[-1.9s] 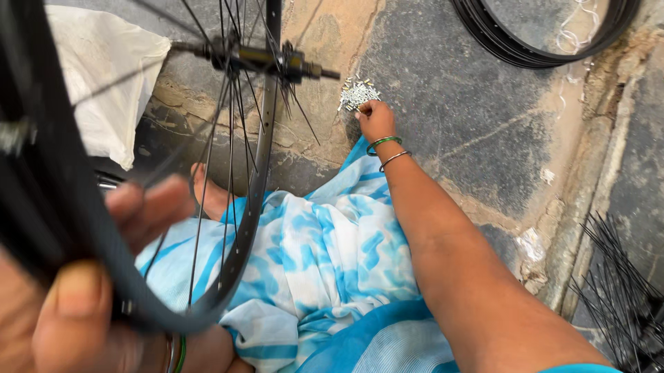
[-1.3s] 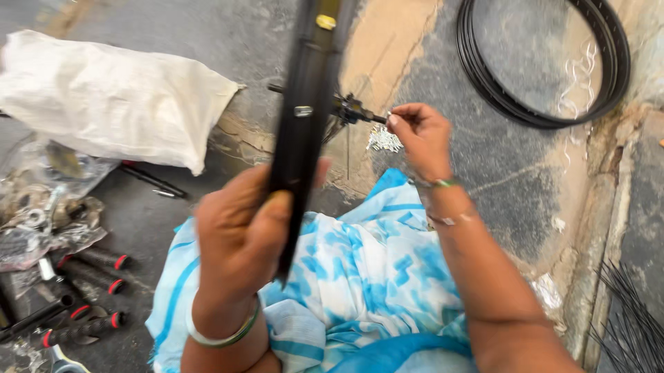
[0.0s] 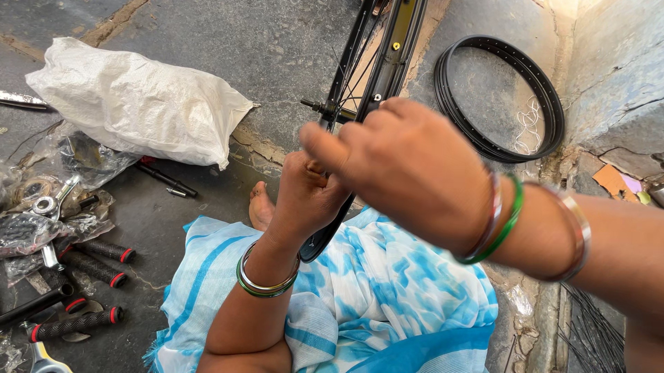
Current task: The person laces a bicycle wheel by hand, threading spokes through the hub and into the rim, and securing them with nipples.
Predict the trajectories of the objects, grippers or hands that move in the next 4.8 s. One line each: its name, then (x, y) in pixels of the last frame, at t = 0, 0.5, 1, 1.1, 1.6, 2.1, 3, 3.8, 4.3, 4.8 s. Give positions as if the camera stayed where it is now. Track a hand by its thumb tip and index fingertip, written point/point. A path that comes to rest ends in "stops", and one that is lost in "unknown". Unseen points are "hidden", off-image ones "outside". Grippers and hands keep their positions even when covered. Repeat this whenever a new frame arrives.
black spoked bicycle wheel: (358, 112) (359, 113) (356, 112) (354, 111) (347, 103) (354, 101) (344, 93) (345, 91) (347, 92) (344, 78)
small silver spoke nipple: hidden hidden hidden hidden hidden (322, 144) hidden (326, 134) (329, 132) (324, 89)
left hand: (354, 162)/(355, 157) (345, 172)/(338, 155) (335, 171)/(313, 154) (331, 169)/(308, 147) (329, 143)/(322, 135) (326, 152)/(319, 135) (324, 142)/(317, 130) (312, 140)/(289, 117) (316, 137)/(288, 117) (322, 168)/(304, 98)
right hand: (347, 162)/(322, 128) (325, 169)/(309, 132) (314, 168)/(308, 136) (313, 164)/(303, 133) (355, 126)/(343, 115) (321, 150)/(327, 134) (316, 141)/(337, 129) (326, 137)/(339, 120) (323, 127)/(339, 130) (347, 56)/(363, 49)

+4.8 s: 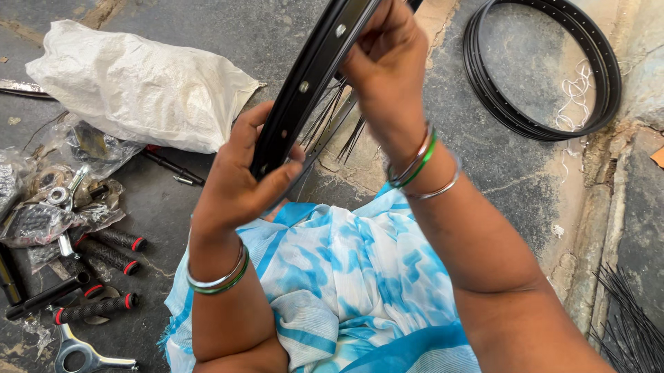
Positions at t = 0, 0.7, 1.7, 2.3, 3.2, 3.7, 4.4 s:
black spoked bicycle wheel: (327, 73) (328, 96) (325, 94) (311, 87) (324, 90) (315, 94) (310, 93)
left hand: (305, 178)/(282, 98) (316, 164)/(280, 105) (273, 151)/(233, 103) (258, 132)/(207, 92) (310, 141)/(298, 134) (315, 148)/(301, 135) (299, 142)/(288, 137)
right hand: (330, 45)/(349, 34) (501, 95)/(501, 73) (502, 108)/(501, 93) (397, 78)/(374, 74) (295, 194)/(312, 144) (323, 141)/(329, 127) (332, 168)/(329, 148)

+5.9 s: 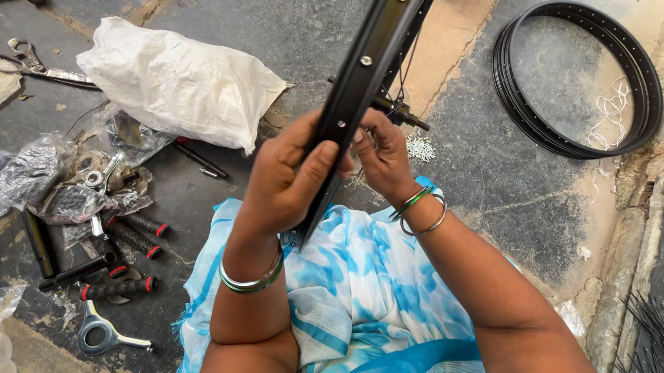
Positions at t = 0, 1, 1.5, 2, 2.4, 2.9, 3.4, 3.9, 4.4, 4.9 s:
black spoked bicycle wheel: (358, 98) (357, 102) (342, 95) (350, 86) (358, 79) (356, 70) (351, 103) (330, 136) (330, 114) (329, 114)
small silver spoke nipple: hidden hidden hidden hidden hidden (419, 148) (420, 151) (415, 198) hidden hidden
left hand: (330, 144)/(337, 98) (331, 158)/(342, 128) (267, 172)/(264, 148) (300, 173)/(300, 143) (321, 145)/(318, 130) (312, 154)/(318, 128) (313, 159)/(327, 129) (303, 155)/(309, 128) (287, 157)/(290, 134) (287, 149)/(290, 122)
right hand: (355, 132)/(350, 130) (449, 153)/(448, 151) (409, 159)/(410, 152) (410, 156)/(414, 155) (407, 162)/(410, 160) (417, 147)/(420, 147) (430, 157)/(426, 148) (409, 201)/(406, 197) (363, 227)/(364, 230) (372, 200)/(372, 199)

